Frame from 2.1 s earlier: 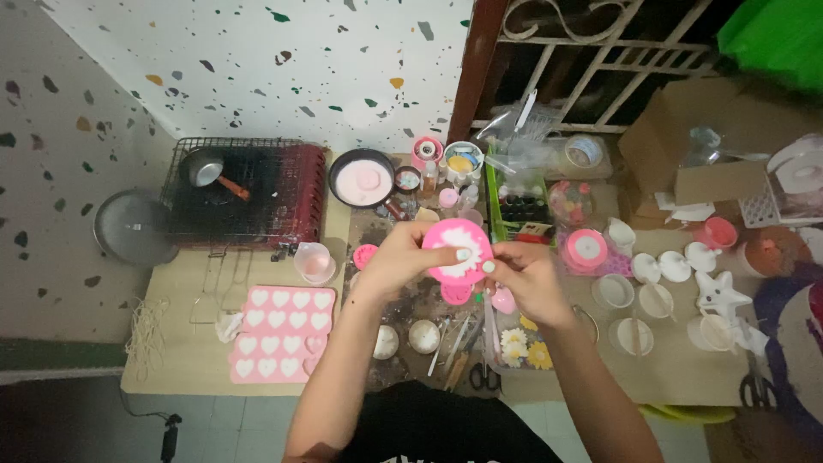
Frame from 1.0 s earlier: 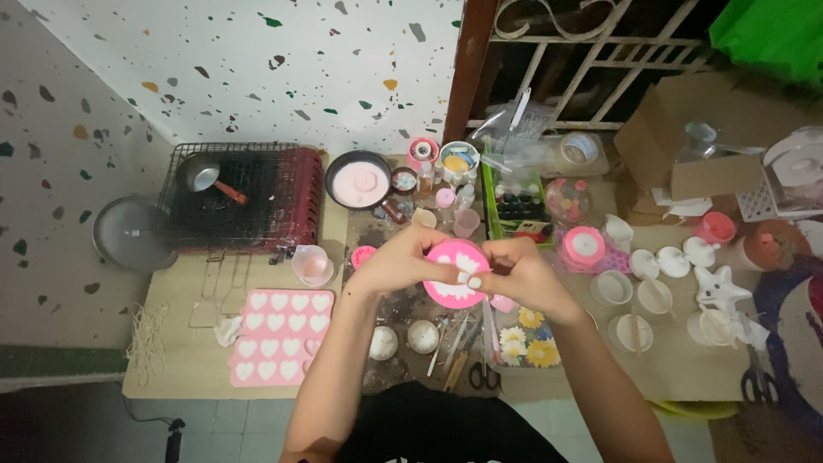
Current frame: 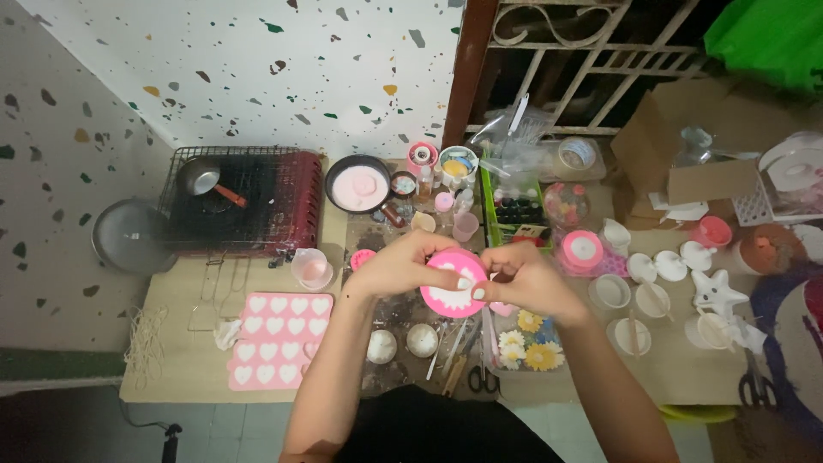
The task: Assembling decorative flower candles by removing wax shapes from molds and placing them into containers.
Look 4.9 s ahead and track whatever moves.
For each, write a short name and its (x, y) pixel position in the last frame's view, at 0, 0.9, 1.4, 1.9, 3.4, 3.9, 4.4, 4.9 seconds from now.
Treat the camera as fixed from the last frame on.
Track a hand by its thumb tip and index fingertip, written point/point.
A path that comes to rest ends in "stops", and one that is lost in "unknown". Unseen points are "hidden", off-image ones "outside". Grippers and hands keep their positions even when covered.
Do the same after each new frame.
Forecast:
round pink silicone flower mold: (454, 283) (451, 301) (449, 300) (460, 248) (457, 242) (459, 248) (457, 241) (460, 249)
white wax daisy with yellow center: (453, 288) (449, 308) (449, 305) (462, 248) (457, 242) (460, 248) (458, 241) (460, 249)
left hand: (458, 285)/(468, 272) (454, 308)/(468, 291) (450, 307)/(465, 287) (463, 256)/(462, 238) (457, 245)/(460, 236) (458, 246)/(467, 240) (457, 245)/(459, 230) (455, 244)/(466, 236)
right hand: (474, 292)/(476, 284) (475, 310)/(477, 299) (477, 292)/(472, 292) (476, 267)/(471, 249) (484, 252)/(473, 250) (481, 265)/(476, 268) (472, 265)/(470, 245) (488, 264)/(474, 267)

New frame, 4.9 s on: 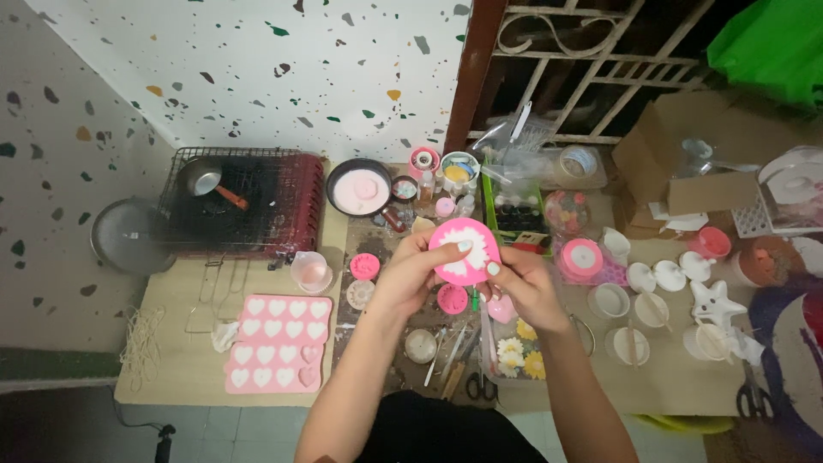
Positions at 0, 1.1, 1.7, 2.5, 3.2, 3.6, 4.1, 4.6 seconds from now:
round pink silicone flower mold: (464, 252) (464, 269) (465, 272) (462, 249) (460, 267) (459, 271) (458, 254) (466, 270)
white wax daisy with yellow center: (464, 252) (466, 268) (465, 271) (462, 250) (461, 271) (460, 273) (458, 255) (466, 273)
left hand: (459, 247)/(470, 240) (463, 277)/(472, 261) (460, 277)/(471, 263) (465, 254)/(469, 234) (463, 281)/(471, 256) (459, 284)/(467, 262) (464, 262)/(465, 240) (466, 284)/(471, 264)
right hand: (491, 267)/(477, 270) (492, 280)/(481, 279) (496, 284)/(481, 278) (490, 264)/(482, 253) (488, 250)/(474, 250) (489, 251)/(471, 248) (481, 263)/(479, 241) (497, 256)/(484, 247)

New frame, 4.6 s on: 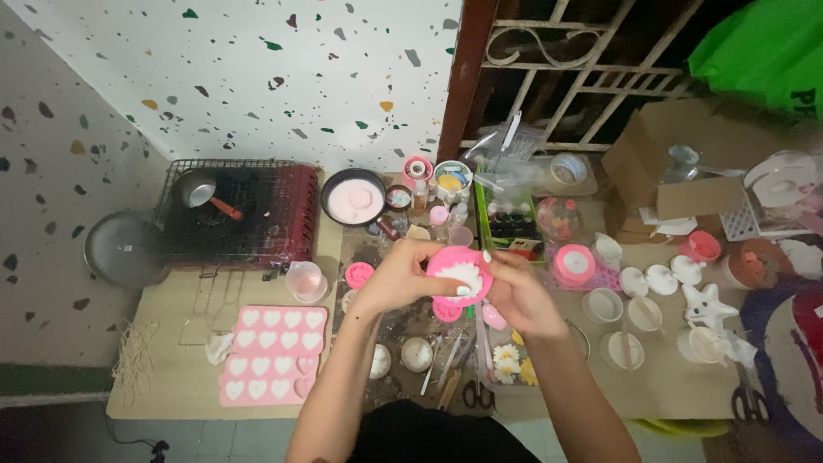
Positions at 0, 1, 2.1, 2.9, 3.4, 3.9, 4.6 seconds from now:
left hand: (459, 291)/(463, 270) (460, 285)/(459, 272) (470, 286)/(461, 267) (467, 297)/(469, 279) (469, 295)/(472, 274) (452, 253)/(460, 252) (443, 253)/(453, 252)
right hand: (490, 262)/(477, 253) (493, 264)/(480, 254) (482, 272)/(474, 256) (492, 267)/(482, 275) (493, 268)/(482, 266) (483, 266)/(503, 242) (448, 291)/(475, 240)

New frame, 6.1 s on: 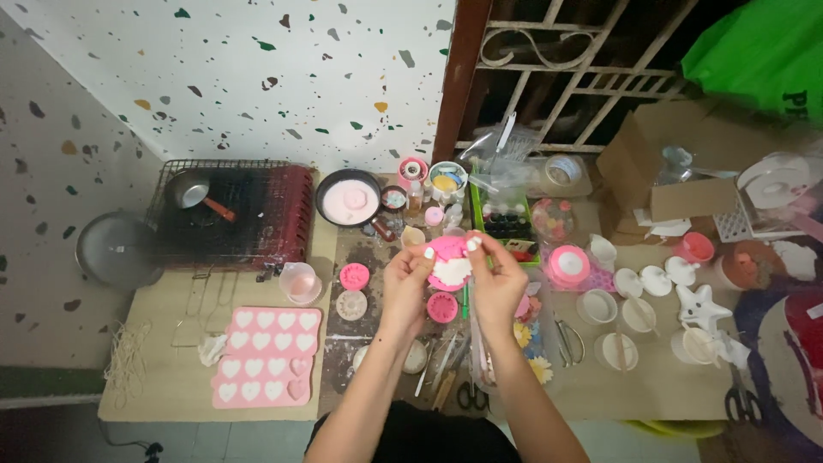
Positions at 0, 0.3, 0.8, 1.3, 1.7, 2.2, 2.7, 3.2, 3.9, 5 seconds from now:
round pink silicone flower mold: (449, 261) (423, 257) (432, 251) (449, 257) (451, 262) (415, 276) (389, 307) hidden hidden (391, 302)
white wax daisy with yellow center: (450, 271) (425, 262) (436, 257) (447, 278) (449, 281) (473, 287) (471, 313) (441, 291) (452, 286) (456, 281)
left hand: (430, 254)/(433, 249) (400, 250)/(404, 247) (412, 249)/(412, 244) (434, 255)/(435, 250) (428, 250)/(433, 247) (403, 266)/(399, 270) (423, 278)/(430, 283) (433, 286)/(441, 272) (440, 286)/(448, 263) (448, 286)/(445, 261)
right hand: (473, 246)/(475, 232) (512, 235)/(492, 223) (461, 273)/(452, 291) (455, 257)/(442, 273) (454, 268)/(445, 283) (464, 294)/(470, 271) (476, 322)/(461, 294) (493, 269)/(474, 268) (503, 285)/(496, 259) (477, 285)/(475, 270)

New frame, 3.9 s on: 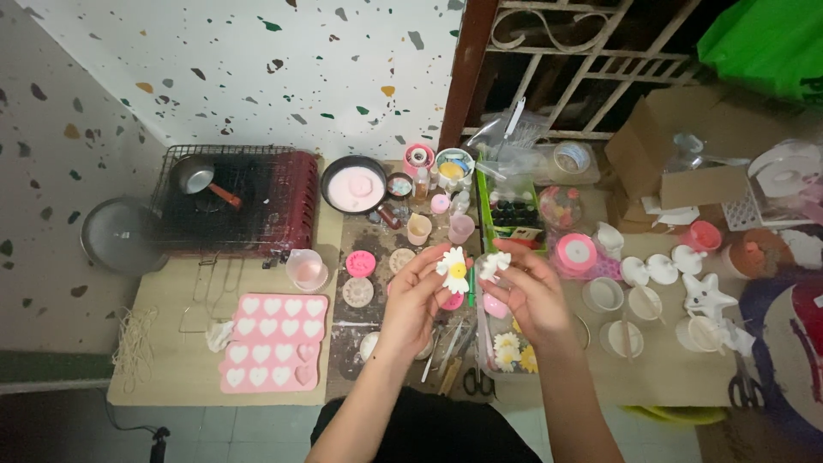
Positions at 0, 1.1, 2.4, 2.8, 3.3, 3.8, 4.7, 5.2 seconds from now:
white wax daisy with yellow center: (454, 270) (458, 265) (462, 267) (463, 266) (469, 264) (470, 263) (669, 340) (599, 368)
left hand: (442, 270)/(450, 247) (451, 270)/(448, 245) (454, 271)/(450, 247) (455, 269)/(451, 245) (418, 246)/(440, 235) (437, 255)/(453, 239) (415, 318)/(428, 317) unknown
right hand: (506, 269)/(498, 244) (479, 270)/(478, 255) (450, 293)/(479, 250) (453, 288)/(483, 249) (460, 282)/(490, 247) (461, 281)/(489, 247) (649, 344)/(696, 345) (585, 364)/(613, 364)

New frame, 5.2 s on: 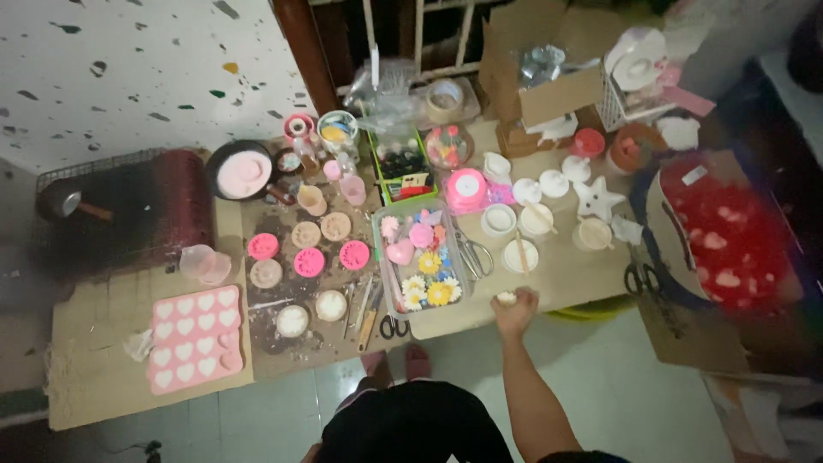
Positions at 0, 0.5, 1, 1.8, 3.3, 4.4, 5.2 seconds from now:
white wax daisy with yellow center: (507, 298) (508, 311) (499, 306) (496, 301) (437, 282) (436, 285) (440, 277)
right hand: (493, 298)/(517, 291) (504, 318)/(520, 306) (516, 320)/(524, 311) (484, 300)/(512, 296) (440, 305)/(439, 262) (452, 282)/(444, 264) (433, 303)/(442, 253)

